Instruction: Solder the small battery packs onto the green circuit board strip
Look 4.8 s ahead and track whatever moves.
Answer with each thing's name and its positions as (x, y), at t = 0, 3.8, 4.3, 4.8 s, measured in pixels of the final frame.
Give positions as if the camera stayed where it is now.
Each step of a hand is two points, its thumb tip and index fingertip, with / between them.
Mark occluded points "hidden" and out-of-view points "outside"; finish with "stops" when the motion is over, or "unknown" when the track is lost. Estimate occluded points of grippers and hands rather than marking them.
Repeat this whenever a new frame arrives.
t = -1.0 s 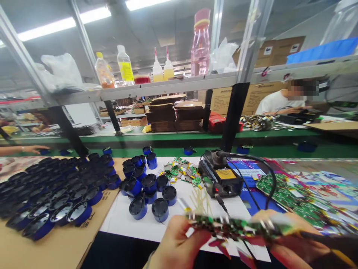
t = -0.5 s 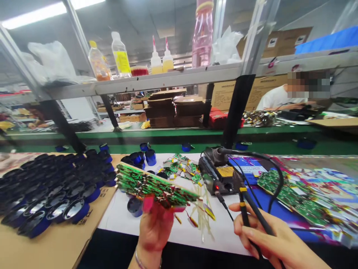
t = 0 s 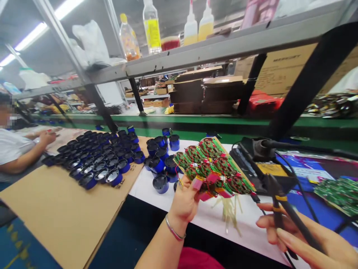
black cutting pliers with yellow bands: (279, 200) hidden hidden (257, 189)
green circuit board panel with batteries: (214, 168) hidden (238, 203) (205, 177)
left hand: (201, 180)/(198, 175) (219, 213)/(213, 224) (219, 198)/(233, 199) (183, 172)/(187, 168)

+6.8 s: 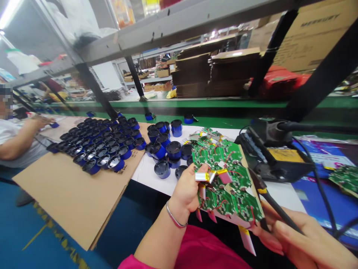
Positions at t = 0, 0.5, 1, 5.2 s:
black cutting pliers with yellow bands: hidden hidden (267, 186) (238, 135)
green circuit board panel with batteries: (225, 179) (222, 180) (227, 185) (221, 138)
thin beige circuit board edge strip: (252, 182) (248, 183) (267, 192) hidden
left hand: (208, 163)/(209, 164) (210, 167)/(212, 166) (210, 166)/(212, 169) (231, 123)/(230, 122)

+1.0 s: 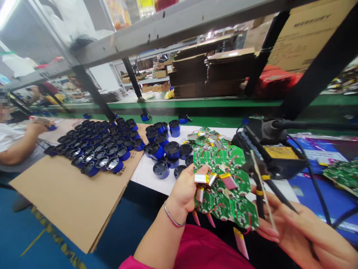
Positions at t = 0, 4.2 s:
black cutting pliers with yellow bands: (263, 183) (235, 133)
green circuit board panel with batteries: (225, 183) (218, 137)
left hand: (208, 165)/(210, 168) (228, 122)/(227, 121)
right hand: (283, 209)/(254, 192) (219, 137)/(218, 138)

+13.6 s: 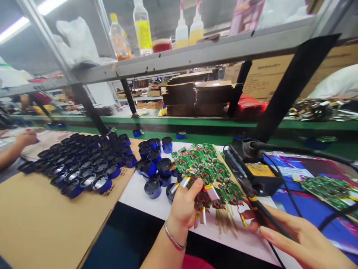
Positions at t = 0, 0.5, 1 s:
right hand: (257, 227)/(241, 199) (258, 237)/(247, 220) unknown

